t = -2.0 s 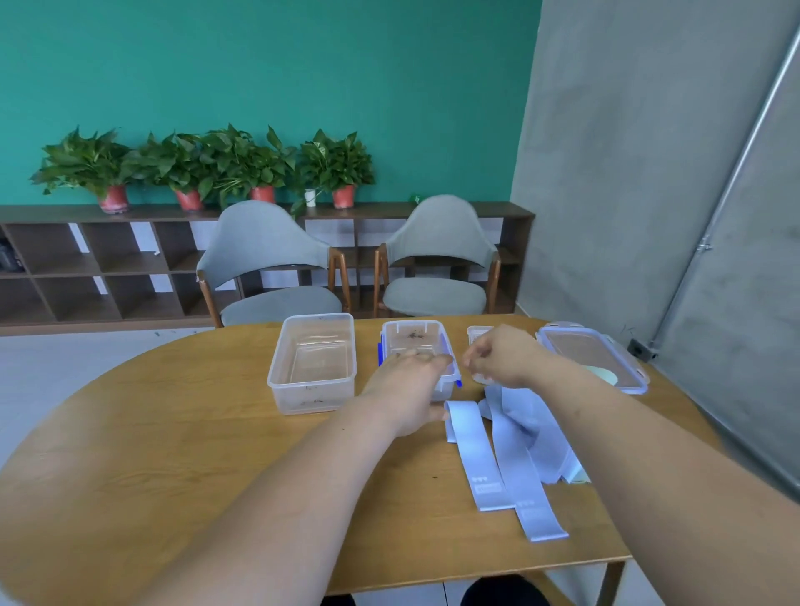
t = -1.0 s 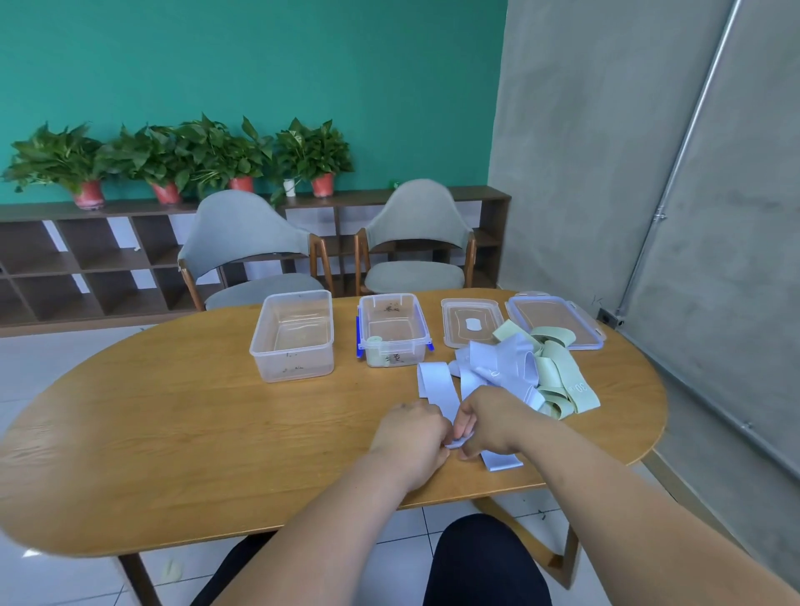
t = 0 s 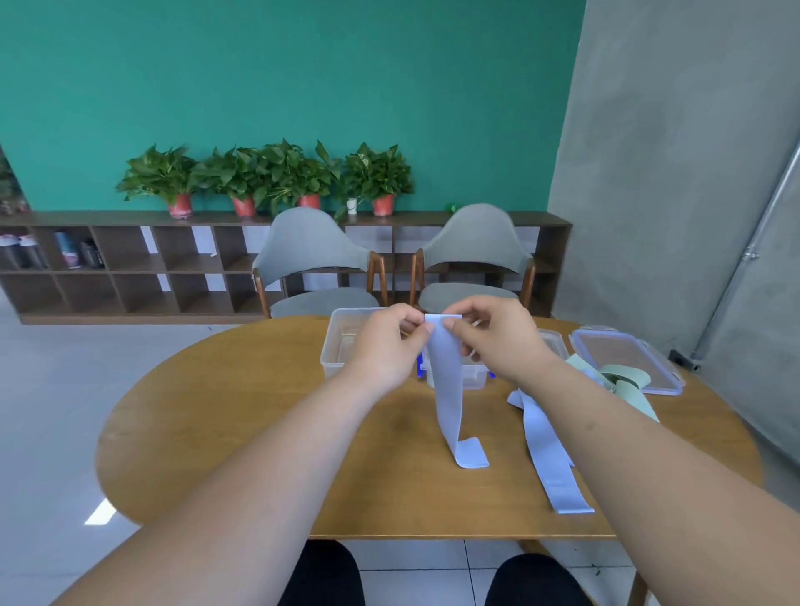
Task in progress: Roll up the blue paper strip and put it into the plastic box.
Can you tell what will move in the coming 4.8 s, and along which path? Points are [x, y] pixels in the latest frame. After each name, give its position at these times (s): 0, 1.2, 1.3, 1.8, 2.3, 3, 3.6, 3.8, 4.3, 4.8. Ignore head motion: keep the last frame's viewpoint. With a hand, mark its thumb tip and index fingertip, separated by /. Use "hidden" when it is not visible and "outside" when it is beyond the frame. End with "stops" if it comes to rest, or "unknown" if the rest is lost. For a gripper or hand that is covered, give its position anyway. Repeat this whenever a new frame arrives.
blue paper strip: [449, 394] [249, 277] [249, 316] [267, 396] [273, 400] stops
left hand: [427, 323]/[426, 326] [244, 285]/[243, 278] [252, 336]/[253, 331] [277, 453]/[280, 446] [279, 452]/[272, 420] [271, 463]/[277, 441] [270, 450]/[275, 446] stops
right hand: [451, 320]/[448, 319] [269, 276]/[260, 277] [273, 325]/[266, 326] [301, 456]/[282, 447] [299, 445]/[294, 431] [298, 458]/[288, 448] [297, 448]/[292, 443] [298, 449]/[294, 444] stops

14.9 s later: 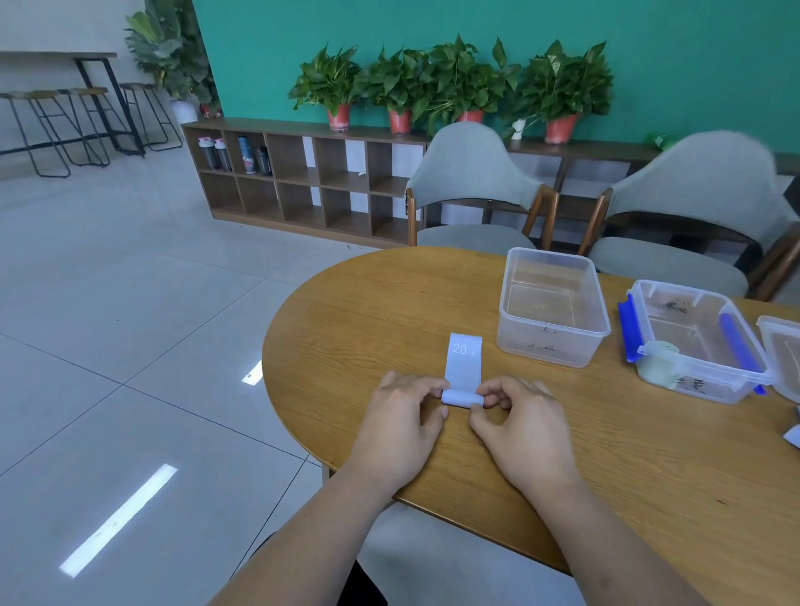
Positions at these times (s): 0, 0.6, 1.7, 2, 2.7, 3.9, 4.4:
blue paper strip: [464, 372] [462, 374] [459, 380] [454, 381] [456, 385] [457, 390] [453, 397]

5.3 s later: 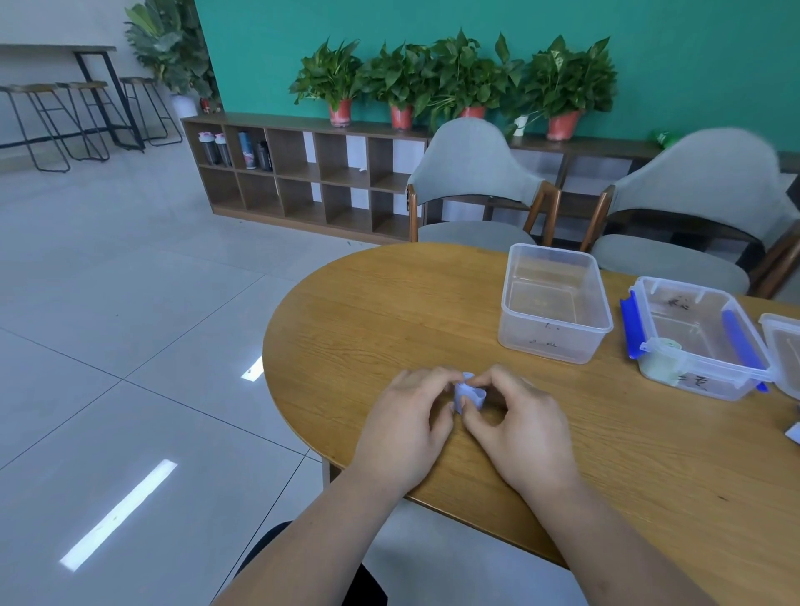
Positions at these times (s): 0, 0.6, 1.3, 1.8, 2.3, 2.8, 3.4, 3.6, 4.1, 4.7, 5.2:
blue paper strip: [469, 394] [469, 390] [464, 383] [472, 388] [525, 384] [573, 336] [550, 284] [538, 304] [516, 327] [513, 335] [514, 335]
left hand: [450, 405]/[466, 375] [456, 405]/[464, 372] [461, 359]/[451, 368] [466, 359]/[461, 381] [521, 336]/[519, 362] [573, 349]/[576, 292] [541, 306]/[552, 238] [518, 325]/[534, 249] [508, 327]/[518, 262] [508, 321]/[519, 264] [506, 322]/[517, 272]
right hand: [465, 403]/[475, 392] [463, 404]/[478, 390] [468, 402]/[479, 384] [481, 389]/[477, 374] [530, 386]/[527, 360] [586, 336]/[587, 318] [565, 286]/[555, 272] [552, 306]/[540, 294] [537, 327]/[519, 314] [520, 318]/[508, 311] [516, 316]/[515, 318]

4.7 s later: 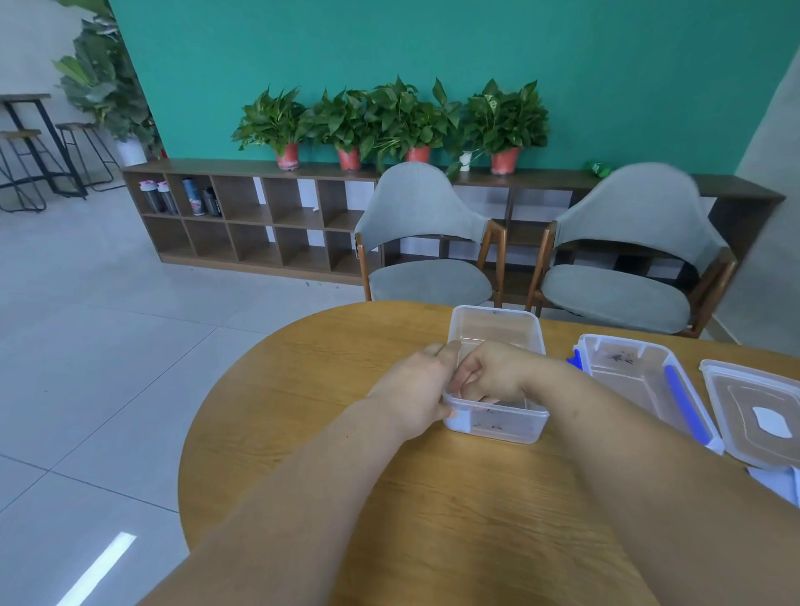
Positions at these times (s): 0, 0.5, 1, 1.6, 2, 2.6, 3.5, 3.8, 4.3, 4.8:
left hand: [451, 406]/[456, 341] [449, 407]/[456, 349] [446, 411]/[450, 332] [456, 410]/[456, 331] [535, 438]/[547, 359] [781, 575]/[787, 473] outside outside outside outside
right hand: [464, 398]/[451, 391] [459, 398]/[459, 398] [456, 395]/[456, 396] [491, 371]/[483, 377] [581, 378]/[568, 385] outside outside outside outside outside

